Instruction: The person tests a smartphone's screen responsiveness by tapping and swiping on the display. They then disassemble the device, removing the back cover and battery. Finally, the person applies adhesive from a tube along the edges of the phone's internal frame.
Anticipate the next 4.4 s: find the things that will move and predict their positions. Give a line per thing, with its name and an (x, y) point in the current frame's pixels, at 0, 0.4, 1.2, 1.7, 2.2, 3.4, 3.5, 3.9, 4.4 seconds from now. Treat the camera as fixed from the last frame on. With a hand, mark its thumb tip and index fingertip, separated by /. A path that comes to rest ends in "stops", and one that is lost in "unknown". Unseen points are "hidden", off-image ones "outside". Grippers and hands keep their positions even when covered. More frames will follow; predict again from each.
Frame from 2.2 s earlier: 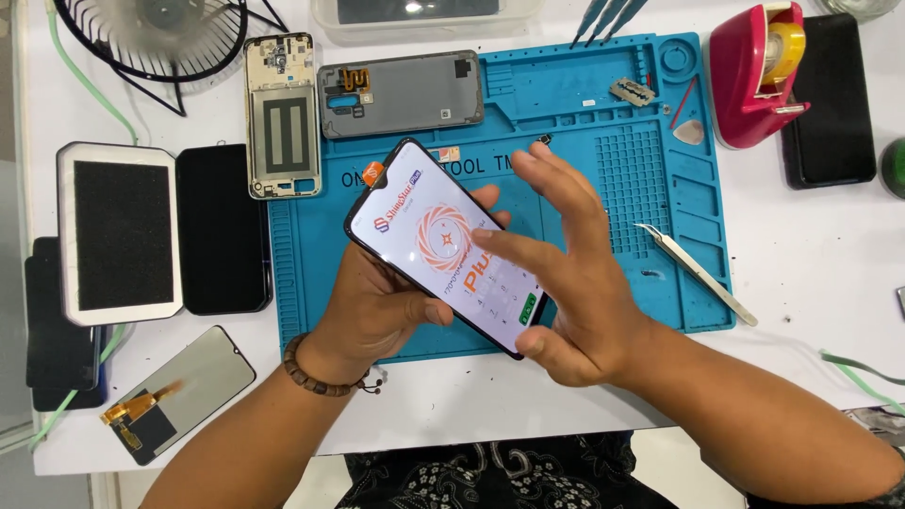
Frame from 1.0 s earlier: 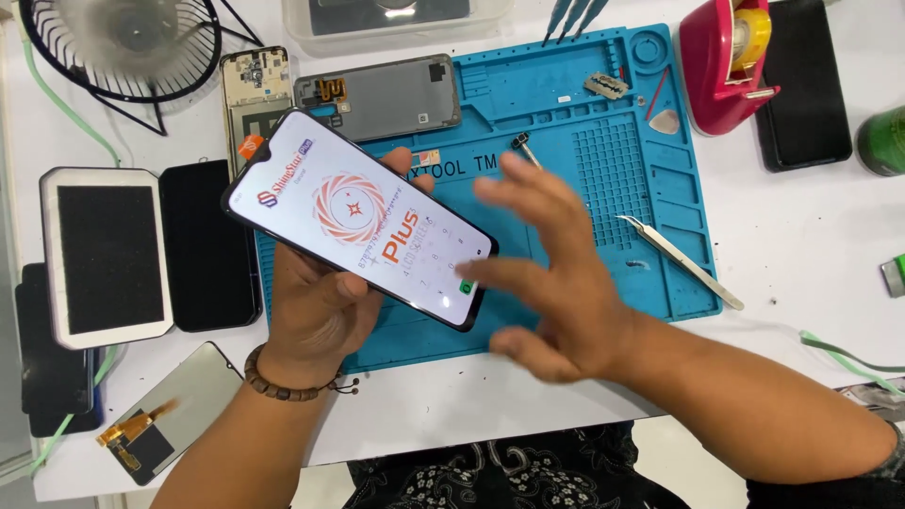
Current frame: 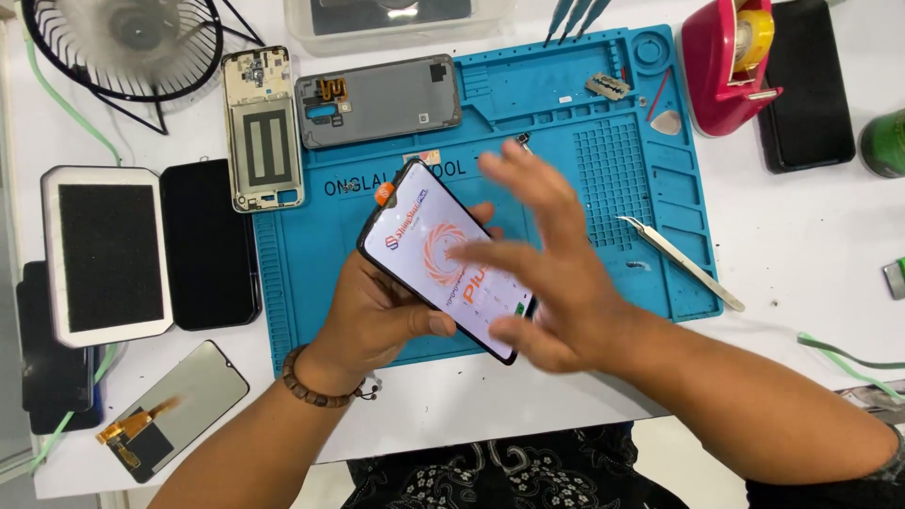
phone internal frame: (448, 262) (467, 277) (446, 270) (387, 252) (355, 270) (373, 263) (378, 261) (439, 277) (426, 251)
phone display panel with orange back: (448, 262) (468, 277) (446, 270) (387, 252) (355, 270) (373, 263) (378, 261) (439, 277) (426, 251)
left hand: (453, 321)/(446, 214) (476, 338)/(484, 263) (445, 333)/(455, 215) (378, 320)/(386, 182) (349, 358)/(403, 210) (367, 339)/(382, 191) (374, 334)/(387, 192) (418, 318)/(437, 202) (334, 217)/(340, 180)
right hand: (497, 335)/(453, 255) (507, 348)/(453, 250) (499, 327)/(452, 243) (492, 374)/(454, 294) (506, 365)/(476, 295) (548, 304)/(506, 235) (542, 241)/(483, 246) (522, 249)/(426, 260) (497, 262)/(431, 225)

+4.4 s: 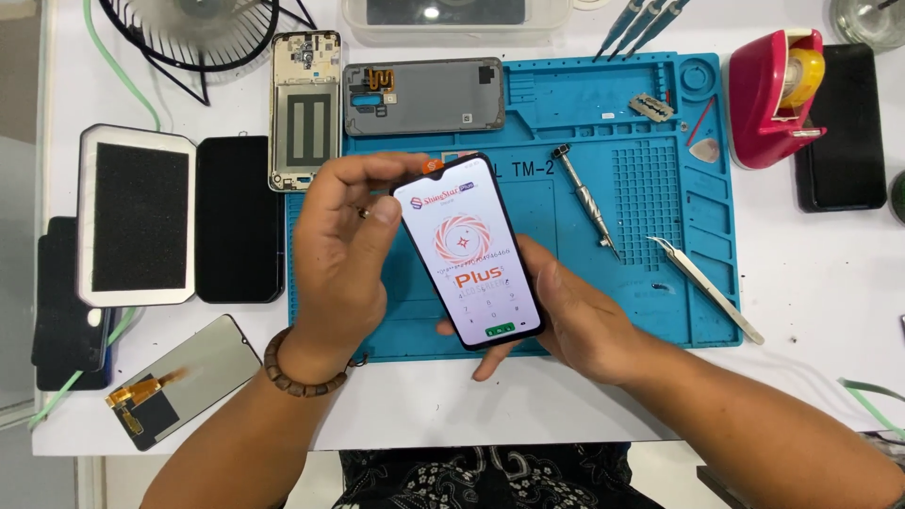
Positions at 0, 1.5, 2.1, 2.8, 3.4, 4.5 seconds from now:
phone internal frame: (468, 250) (510, 300) stops
left hand: (391, 206)/(395, 171) (508, 361)/(547, 265) (511, 361)/(541, 275) (504, 363)/(547, 267) (500, 358)/(534, 285) (500, 358)/(540, 273)
right hand: (546, 269)/(470, 226) (544, 267)/(581, 230) (539, 264)/(575, 218) (542, 263)/(569, 219) (536, 262)/(571, 228) (533, 259)/(560, 234)

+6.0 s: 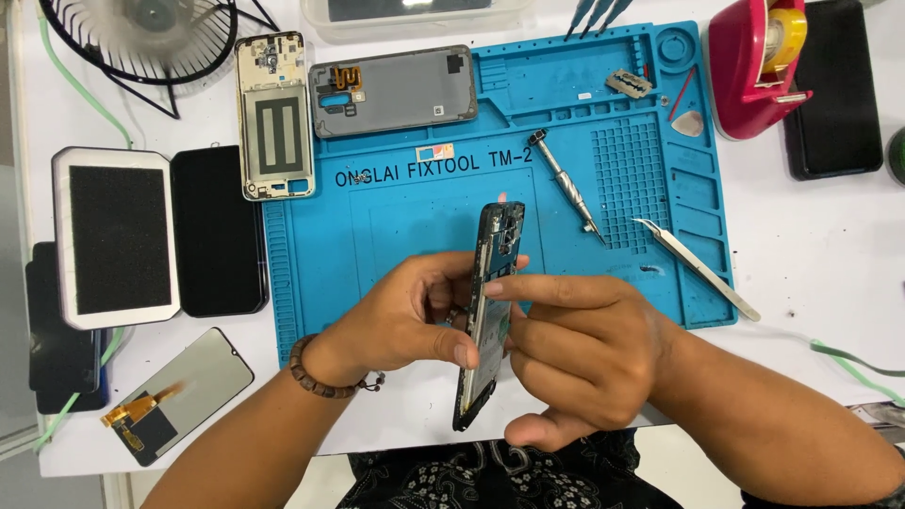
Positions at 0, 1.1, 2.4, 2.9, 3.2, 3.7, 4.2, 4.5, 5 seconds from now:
phone internal frame: (486, 314) (497, 306) (428, 274) (493, 291) (493, 291) (503, 297) (482, 283) (487, 290) (457, 263)
white phone battery with yellow edges: (491, 346) (522, 340) (499, 249) (464, 229) stops
left hand: (475, 356)/(523, 263) (502, 354)/(525, 261) (414, 344)/(481, 211) (499, 351)/(516, 248) (500, 347)/(515, 248) (511, 358)/(525, 253) (488, 338)/(507, 233) (492, 345)/(510, 243) (462, 316)/(484, 208)
right hand: (517, 440)/(528, 357) (513, 399)/(564, 379) (521, 232)/(524, 230) (508, 283)/(548, 270) (504, 280)/(535, 275) (517, 273)/(526, 270) (501, 273)/(512, 253) (497, 275)/(504, 271) (510, 283)/(520, 294)

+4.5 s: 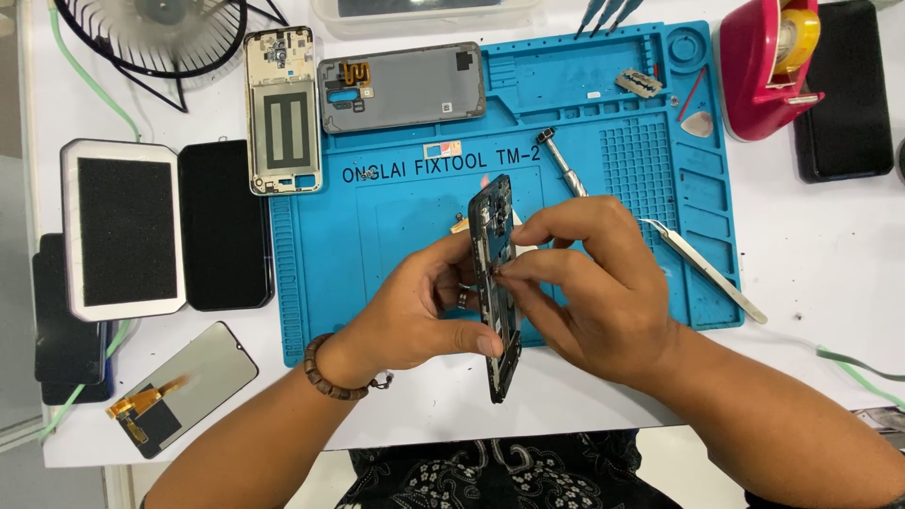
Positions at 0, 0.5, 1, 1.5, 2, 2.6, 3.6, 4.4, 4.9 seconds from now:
phone internal frame: (493, 287) (464, 260) (427, 231) (421, 209) (433, 194) (566, 112) (482, 156) (455, 269) (521, 292)
phone display panel with orange back: hidden hidden hidden hidden (401, 211) (403, 209) (183, 143) (194, 227) (190, 233)
left hand: (499, 342)/(518, 240) (469, 313)/(492, 205) (429, 284)/(455, 174) (455, 273)/(424, 158) (442, 267)/(433, 171) (414, 270)/(420, 168) (76, 155)/(160, 115) (138, 259)/(65, 215) (162, 255)/(80, 228)
right hand: (504, 272)/(512, 268) (518, 281)/(528, 292) (524, 312)/(542, 292) (464, 317)/(466, 268) (490, 301)/(479, 260) (561, 244)/(588, 182) (562, 203)/(525, 171) (540, 285)/(500, 254) (600, 296)/(556, 277)

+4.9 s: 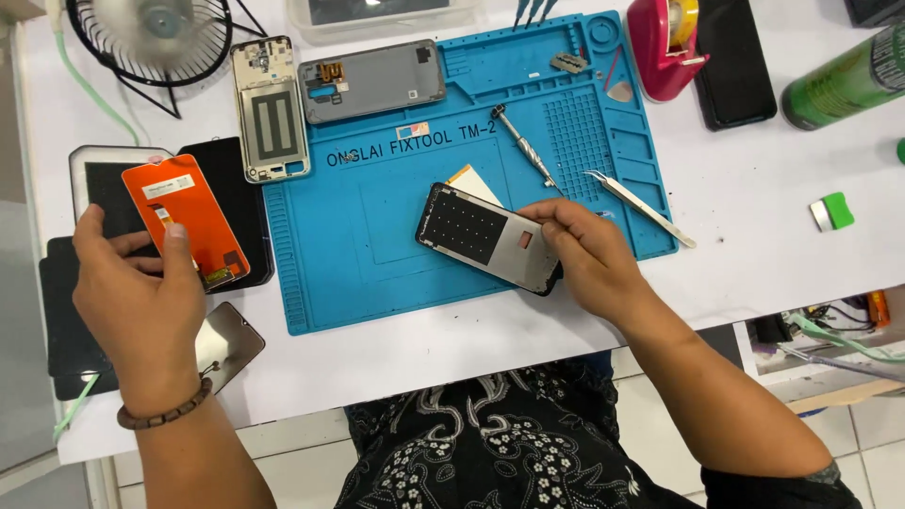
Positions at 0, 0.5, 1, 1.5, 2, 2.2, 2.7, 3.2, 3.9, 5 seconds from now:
phone display panel with orange back: (187, 222) hidden hidden hidden hidden (225, 267) stops
foam-lined hinged screen box lid: (106, 191) (106, 191) (106, 191) (106, 191) (106, 191) (106, 191) (106, 191) (106, 191) (155, 273) (160, 238)
white desk drawer with wooden front: (827, 346) (827, 346) (827, 346) (852, 350) (865, 369) (808, 340) stops
right hand: (551, 225)/(515, 217) (525, 238)/(532, 216) (864, 324)/(814, 319) (796, 370)/(792, 382) (801, 387)/(793, 391) (795, 381)/(787, 383) (788, 330)/(784, 324) (805, 333)/(803, 327) (798, 323)/(799, 320) (797, 327)/(795, 322)

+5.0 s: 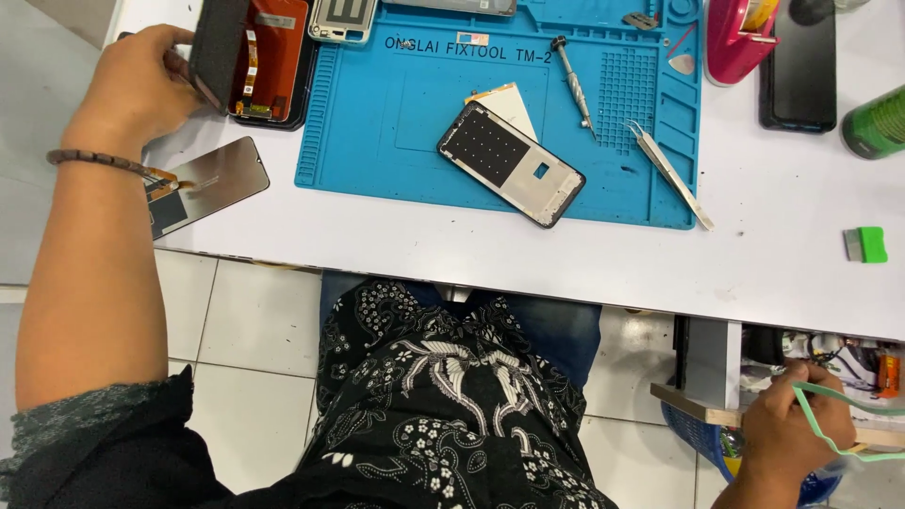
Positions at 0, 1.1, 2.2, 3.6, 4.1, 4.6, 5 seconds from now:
yellow T-7000 glue tube: hidden (516, 168) (531, 172) (553, 160) (590, 155) (656, 160) (643, 155)
small white glue cap: hidden hidden hidden (458, 122) (450, 81) (489, 39) (515, 12)
foam-lined hinged screen box lid: (216, 54) outside (197, 15) (203, 2) stops
left hand: (202, 85)/(195, 62) (417, 146)/(410, 86) (172, 34)/outside (446, 120)/(470, 133) (454, 59)/(415, 114) (532, 26)/(531, 30) (503, 117)/(520, 55)
right hand: (800, 371)/(799, 368) (508, 129)/(518, 121) (505, 204)/(528, 112) (499, 170)/(502, 141) (529, 165)/(546, 133) (612, 157)/(631, 134) (601, 157)/(615, 133)

